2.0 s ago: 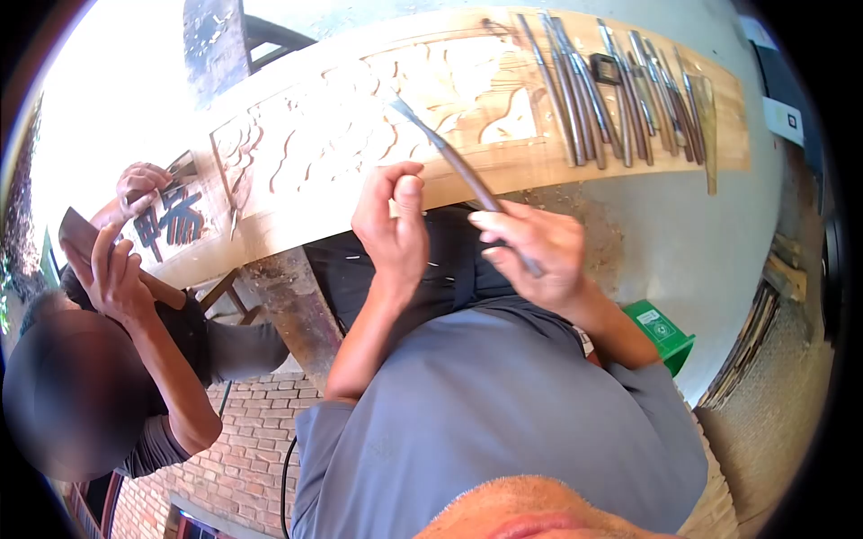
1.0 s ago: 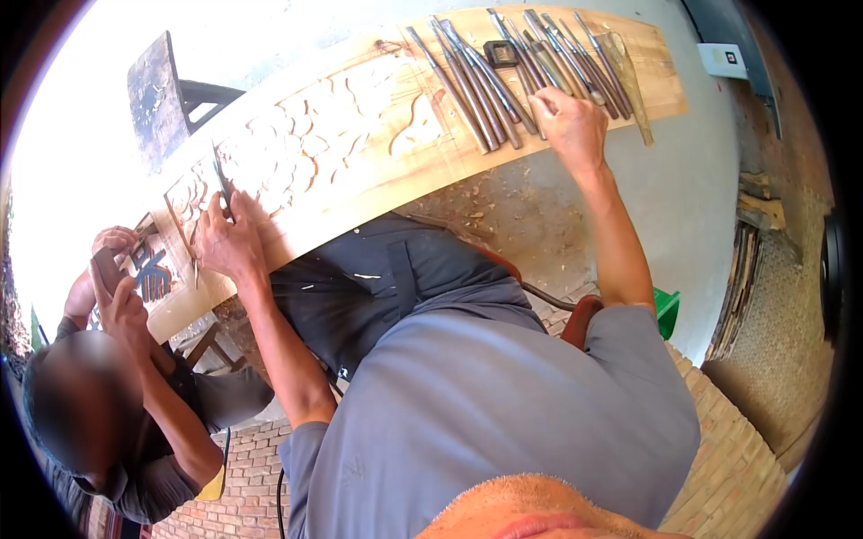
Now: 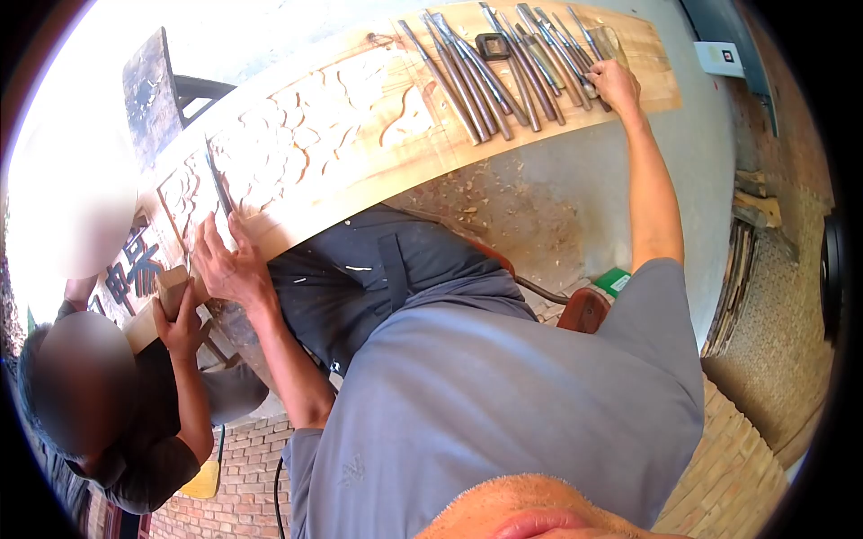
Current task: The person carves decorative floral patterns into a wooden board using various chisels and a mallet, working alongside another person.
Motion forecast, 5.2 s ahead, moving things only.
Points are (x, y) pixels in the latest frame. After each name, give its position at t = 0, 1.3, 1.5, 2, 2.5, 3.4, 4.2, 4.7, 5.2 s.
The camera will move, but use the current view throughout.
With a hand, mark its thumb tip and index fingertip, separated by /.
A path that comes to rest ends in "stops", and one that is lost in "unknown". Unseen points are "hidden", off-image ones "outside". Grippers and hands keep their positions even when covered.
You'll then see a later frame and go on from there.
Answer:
wooden club mallet: (612, 54) (612, 54) (616, 70) (625, 55) (599, 53) (484, 47) (303, 5) (396, 20) (405, 12)
long chisel with brown handle: (578, 51) (322, 134) (354, 129) (389, 117) (352, 76) (306, 68) (311, 72) (327, 80) (298, 77)
left hand: (230, 216)/(209, 214) (315, 163)/(301, 165) (344, 155)/(330, 154) (384, 127)/(373, 107) (357, 84)/(336, 82) (292, 81)/(288, 77) (305, 93)/(294, 93) (316, 96)/(303, 94) (288, 96)/(282, 97)
right hand: (588, 73)/(594, 75) (645, 80)/(661, 81) (633, 82)/(642, 88) (639, 69)/(644, 88) (649, 31)/(627, 25) (524, 32)/(522, 25) outside (449, 38)/(464, 8) outside

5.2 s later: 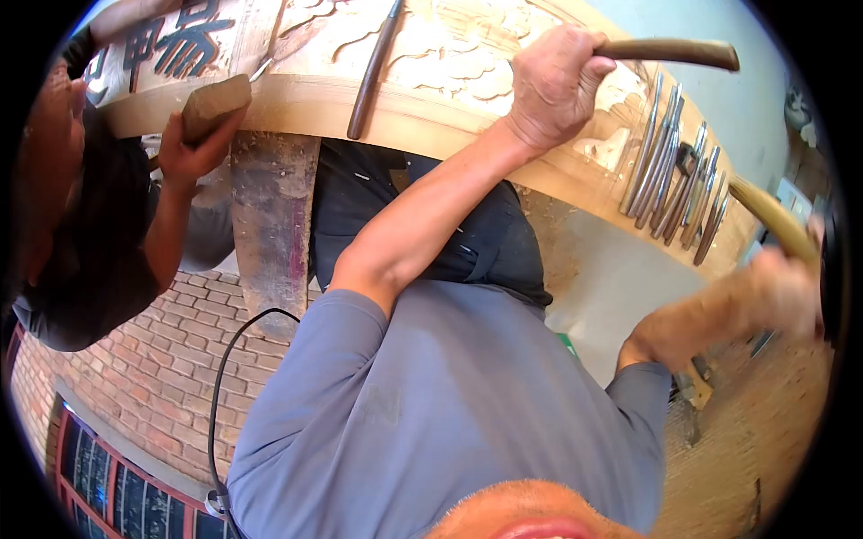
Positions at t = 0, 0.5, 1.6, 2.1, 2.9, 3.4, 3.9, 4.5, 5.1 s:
wooden club mallet: (779, 224) (657, 206) (588, 212) (578, 122) (575, 142) stops
long chisel with brown handle: (620, 50) (631, 174) (627, 191) (578, 200) (724, 229) (716, 210) stops
chisel with light golden handle: (709, 220) (709, 220) (709, 220) (709, 220) (709, 220) (709, 220) (712, 217) (731, 227) (715, 225)
left hand: (623, 66)/(603, 50) (640, 190)/(630, 156) (629, 200)/(617, 171) (587, 195)/(621, 185) (574, 181)/(608, 172) (524, 135)/(548, 126) (525, 133)/(542, 125) (518, 132)/(536, 122) (512, 134)/(533, 121)

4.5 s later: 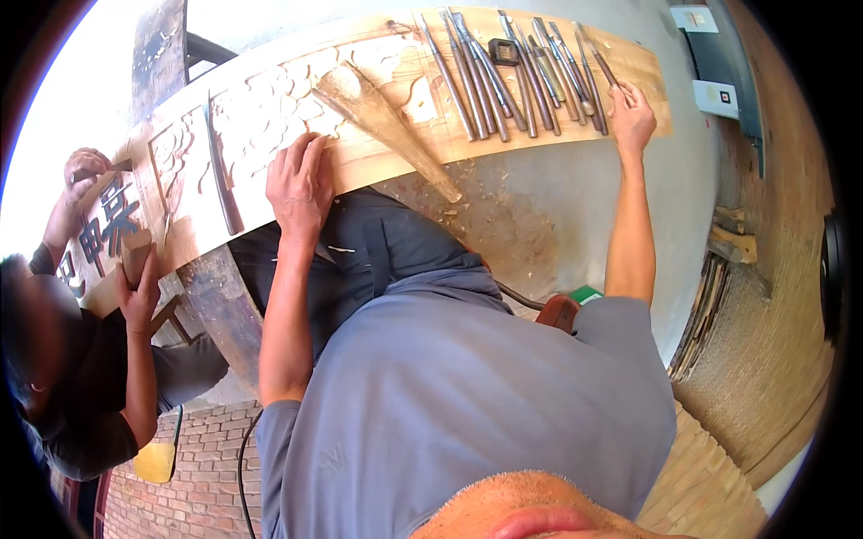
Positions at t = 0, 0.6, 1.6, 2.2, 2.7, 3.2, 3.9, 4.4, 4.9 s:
wooden club mallet: (382, 124) (382, 124) (382, 124) (459, 71) (472, 82) (465, 79) outside (503, 28) (670, 113)
chisel with light golden handle: (605, 69) (564, 75) (342, 173) (351, 106) (352, 99) (353, 88) (330, 57) (342, 75) (323, 77)
left hand: (322, 155)/(324, 139) (320, 159)/(321, 140) (362, 169)/(364, 141) (380, 91)/(361, 84) (375, 87)/(363, 77) (372, 73)/(362, 68) (340, 47)/(331, 44) (344, 48)/(335, 46) (314, 52)/(310, 50)
right hand: (613, 87)/(616, 81) (601, 90)/(593, 81) (449, 98)/(454, 68) (441, 92)/(442, 81) (446, 103)/(444, 94) (442, 97)/(442, 94) (458, 3)/outside (465, 65)/(498, 35) (567, 8)/(670, 16)

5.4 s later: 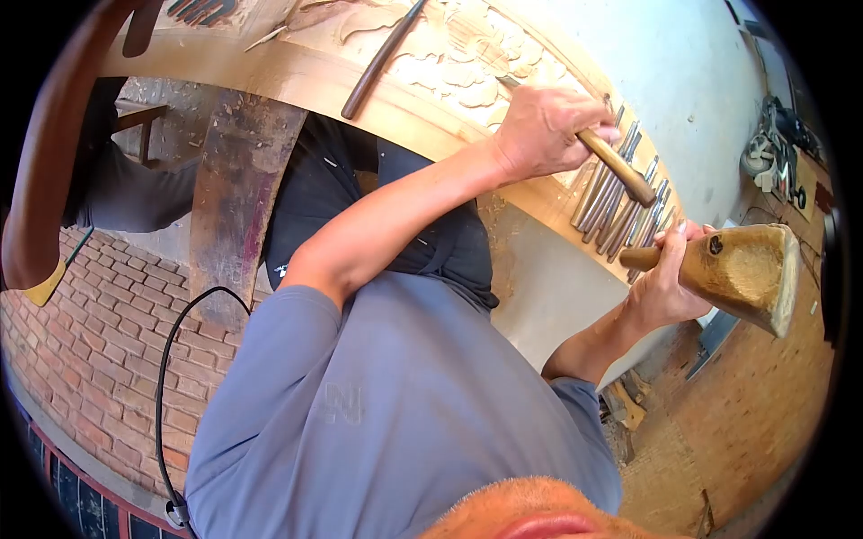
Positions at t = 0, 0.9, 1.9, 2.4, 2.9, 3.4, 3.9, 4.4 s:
wooden club mallet: (725, 269) (705, 253) (653, 237) (670, 251) (662, 257) stops
chisel with light golden handle: (577, 131) (600, 180) (594, 155) (603, 232) (592, 258) (643, 250) (678, 256) (655, 236)
left hand: (614, 134)/(598, 126) (620, 196)/(577, 177) (593, 183)/(561, 157) (563, 242)/(564, 228) (540, 240)/(570, 250) (575, 220)/(599, 213) (552, 180)/(580, 177) (458, 113)/(482, 95)
right hand: (678, 223)/(703, 224) (666, 230)/(682, 235) (606, 222)/(616, 223) (650, 235)/(651, 242) (655, 256)/(659, 266) (580, 254)/(586, 248) (651, 262)/(651, 263) (649, 248)/(650, 248)

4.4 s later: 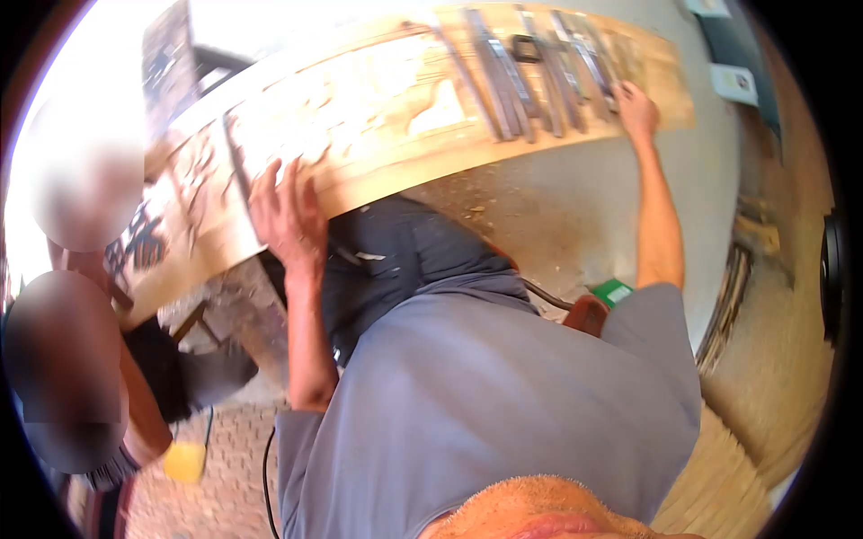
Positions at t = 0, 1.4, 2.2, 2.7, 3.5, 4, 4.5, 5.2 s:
wide flat chisel with dark handle: (241, 175) (418, 143) (418, 140) (406, 153) (398, 151) (400, 150) (393, 145) (384, 146)
chisel with light golden handle: (597, 67) (577, 73) hidden hidden hidden hidden hidden hidden
left hand: (305, 181)/(295, 161) (413, 188)/(387, 150) (462, 182)/(444, 149) (430, 161)/(393, 148) (429, 156)/(395, 151) (430, 144)/(396, 147) (425, 129)/(393, 140) (412, 125)/(382, 136)
right hand: (614, 82)/(619, 81) (413, 177)/(407, 175) (458, 182)/(448, 166) (459, 182)/(441, 158) (447, 177)/(424, 156) (452, 176)/(429, 157) (443, 169)/(422, 152) (423, 170)/(399, 150)

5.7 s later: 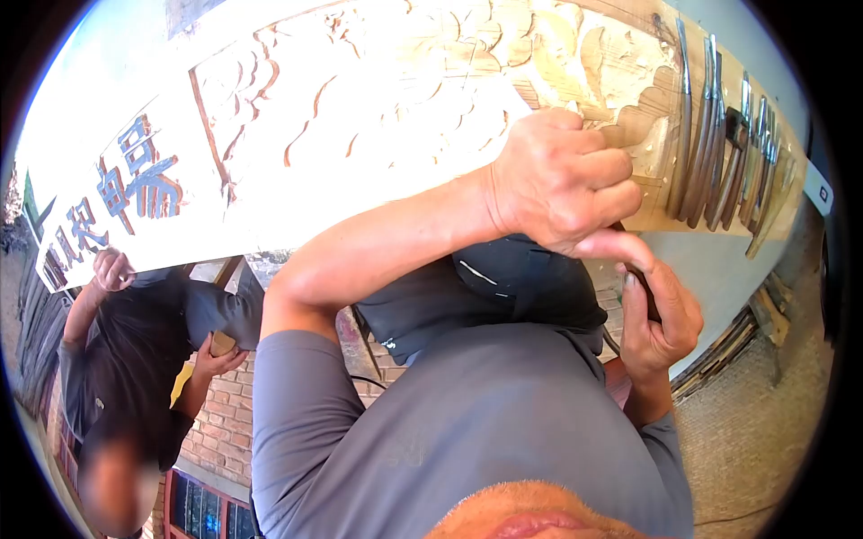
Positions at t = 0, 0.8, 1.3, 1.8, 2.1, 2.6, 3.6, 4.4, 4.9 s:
wide flat chisel with dark handle: (593, 195) (602, 202) (601, 196) (603, 203) (606, 207) (603, 198) (601, 185) (618, 195) (614, 192)
left hand: (643, 259)/(592, 201) (632, 247)/(605, 206) (639, 224)/(599, 196) (633, 252)/(609, 211) (633, 249)/(609, 209) (638, 238)/(606, 203) (644, 209)/(600, 182) (637, 243)/(620, 206) (641, 232)/(620, 200)
right hand: (631, 266)/(634, 244) (641, 272)/(644, 250) (636, 261)/(639, 240) (642, 275)/(647, 255) (645, 278)/(650, 256) (641, 266)/(644, 246) (638, 253)/(641, 231) (658, 268)/(659, 243) (656, 257)/(657, 239)

